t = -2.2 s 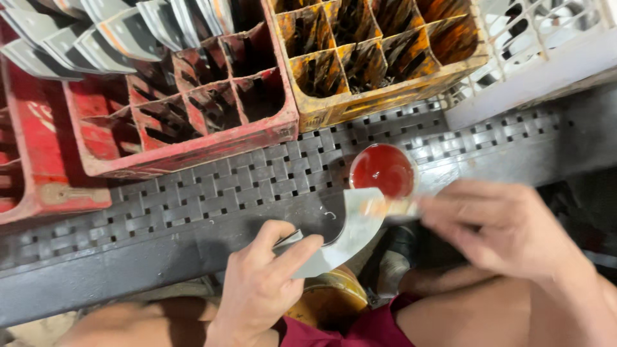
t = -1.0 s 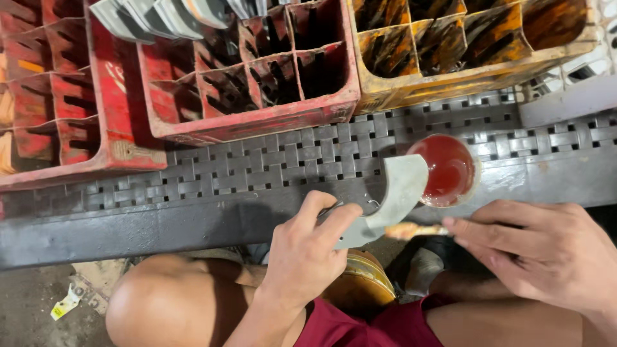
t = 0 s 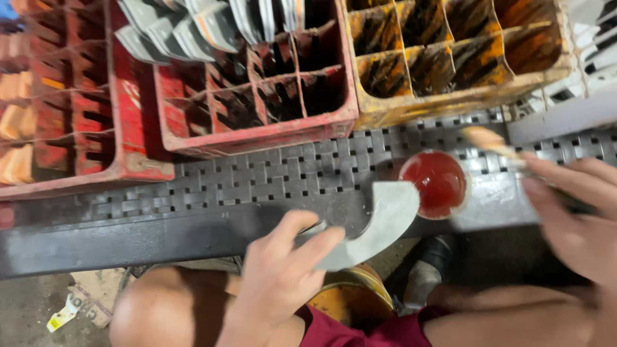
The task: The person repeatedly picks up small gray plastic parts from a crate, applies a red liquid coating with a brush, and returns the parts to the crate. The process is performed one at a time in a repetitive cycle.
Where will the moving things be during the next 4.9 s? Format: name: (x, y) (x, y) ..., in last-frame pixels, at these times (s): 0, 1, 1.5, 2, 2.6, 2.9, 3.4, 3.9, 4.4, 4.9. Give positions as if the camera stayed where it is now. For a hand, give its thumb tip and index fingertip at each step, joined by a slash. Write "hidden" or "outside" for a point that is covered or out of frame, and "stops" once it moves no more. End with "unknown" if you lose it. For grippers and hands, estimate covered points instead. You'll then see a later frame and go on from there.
toothbrush with green handle: (516, 160) (512, 180) (505, 201) (496, 200) (483, 199) (518, 178) (478, 199) (465, 207) (477, 197) (505, 206)
curved gray plastic part: (376, 234) (324, 46) (329, 11) outside (328, 5) (330, 14) stops
left hand: (315, 260)/(334, 230) (347, 74)/(319, 71) (350, 37)/(324, 21) outside outside (374, 183)/(336, 150) outside (336, 234)/(337, 228) (278, 221)/(274, 219) (200, 155)/(189, 163)
right hand: (524, 192)/(523, 170) (530, 195)/(536, 174) (531, 214)/(530, 186) (526, 220)/(524, 188) (516, 212)/(512, 186) (529, 200)/(524, 180) (509, 217)/(502, 195) (495, 222)/(486, 197) (494, 218)/(485, 191) (533, 223)/(527, 194)

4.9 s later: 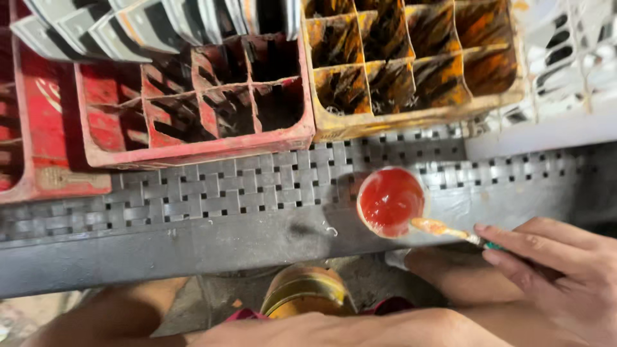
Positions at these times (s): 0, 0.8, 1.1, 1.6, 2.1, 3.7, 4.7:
toothbrush with green handle: (468, 237) (486, 248) (492, 243) (501, 235) (458, 233) (465, 210) (463, 210)
curved gray plastic part: hidden hidden hidden outside (301, 221) (191, 228) (281, 209)
left hand: (154, 201)/(143, 209) outside (548, 67)/(561, 64) outside (310, 232)/(296, 205) (200, 262)/(201, 221) (298, 246)/(283, 197)
right hand: (492, 254)/(487, 228) (519, 278)/(494, 251) (500, 253)/(479, 240) (529, 266)/(507, 237) (470, 249)/(462, 221) (460, 225)/(454, 205) (481, 233)/(482, 209)

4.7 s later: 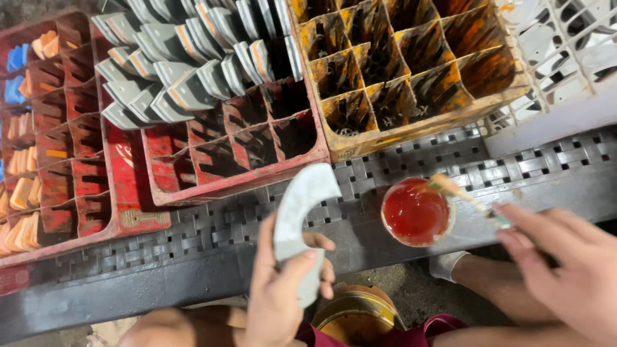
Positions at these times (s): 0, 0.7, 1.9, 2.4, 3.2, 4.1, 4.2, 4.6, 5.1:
toothbrush with green handle: (479, 207) (433, 212) (409, 220) (408, 231) (481, 186) (374, 217) (379, 196) (385, 180) (384, 191)
curved gray plastic part: (292, 227) (375, 262) (339, 255) (331, 254) (320, 229) (343, 204) (342, 208) (332, 202) (322, 203)
left hand: (310, 260)/(294, 215) (380, 278)/(384, 265) (354, 281)/(349, 268) (347, 285)/(338, 272) (327, 261)/(331, 244) (354, 239)/(356, 232) (352, 240)/(354, 232) (348, 244)/(347, 234) (341, 242)/(340, 233)
right hand: (504, 230)/(500, 204) (452, 227)/(448, 209) (429, 242)/(418, 215) (434, 249)/(417, 234) (503, 213)/(493, 176) (415, 235)/(386, 203) (418, 224)/(395, 192) (407, 218)/(395, 183) (398, 222)/(393, 189)

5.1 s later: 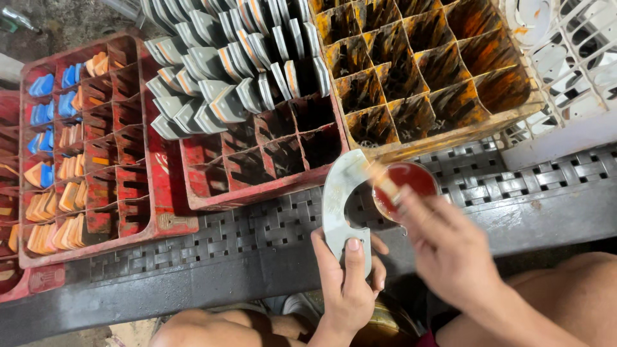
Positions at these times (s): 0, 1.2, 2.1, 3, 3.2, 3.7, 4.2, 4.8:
toothbrush with green handle: (393, 193) (397, 219) (405, 175) (426, 173) (401, 218) (432, 178) (420, 206) (402, 212)
curved gray plastic part: (335, 204) (363, 204) (343, 201) (361, 210) (364, 209) (370, 226) (376, 237) (361, 211)
left hand: (353, 240)/(352, 233) (368, 246)/(367, 231) (361, 244)/(356, 233) (323, 247)/(331, 215) (321, 250)/(332, 219) (319, 255)/(336, 228) (319, 256)/(342, 234) (322, 252)/(330, 219)
right hand: (407, 222)/(401, 191) (442, 241)/(407, 213) (425, 213)/(416, 177) (453, 197)/(436, 176) (444, 228)/(423, 211) (458, 194)/(449, 182) (446, 211)/(433, 195) (429, 223)/(412, 206)

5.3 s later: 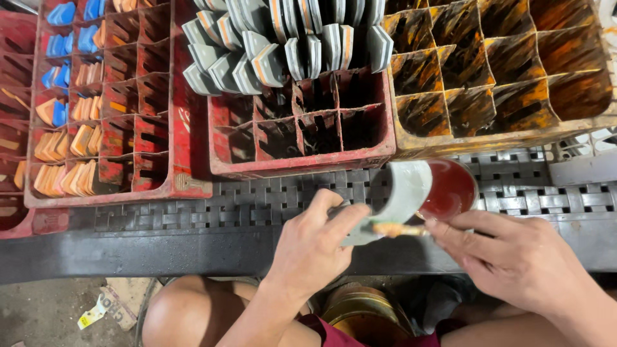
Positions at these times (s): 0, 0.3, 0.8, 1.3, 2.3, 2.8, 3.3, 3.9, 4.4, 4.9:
toothbrush with green handle: (419, 230) (421, 227) (464, 192) (458, 219) (424, 192) (420, 195) (560, 152) (564, 144) (536, 152) (545, 154)
curved gray plastic part: (397, 208) (399, 207) (394, 212) (403, 231) (366, 204) (359, 198) (233, 160) (202, 156) (211, 135) (222, 108)
left hand: (347, 240)/(364, 209) (345, 239)/(363, 208) (342, 242)/(362, 211) (340, 248)/(367, 225) (387, 246)/(375, 229) (380, 243)/(366, 228) (264, 225)/(243, 204) (216, 184)/(195, 180) (221, 156)/(189, 158) (226, 116)/(207, 115)
right hand: (467, 249)/(444, 226) (467, 252)/(444, 228) (485, 217)/(481, 200) (484, 225)/(478, 206) (443, 222)/(431, 190) (438, 215)/(436, 185) (545, 181)/(553, 164) (561, 172)/(562, 160) (541, 184)/(551, 167) (547, 183)/(558, 167)

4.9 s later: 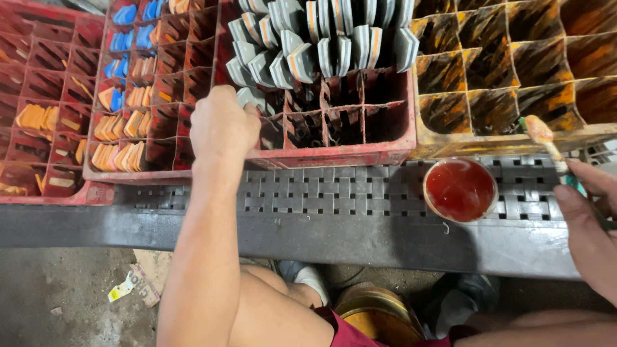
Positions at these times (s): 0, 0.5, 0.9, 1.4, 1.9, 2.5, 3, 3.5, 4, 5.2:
toothbrush with green handle: (559, 164) (528, 187) (496, 181) (523, 172) (553, 161) (522, 188) (509, 185) (524, 186) (467, 231) (486, 196)
curved gray plastic part: (250, 100) (257, 96) (262, 92) stops
curved gray part with orange stripe: hidden hidden hidden hidden hidden (346, 247) (331, 215) (343, 190) (345, 188) (415, 203)
left hand: (252, 108)/(236, 107) (406, 76)/(334, 47) outside outside unknown
right hand: (560, 192)/(572, 177) (537, 220)/(543, 186) (508, 220)/(510, 194) (483, 213)/(480, 202) (565, 196)/(563, 172) (538, 211)/(536, 188) (529, 209)/(523, 184) (539, 218)/(540, 194) (491, 258)/(482, 238) (487, 229)/(486, 208)

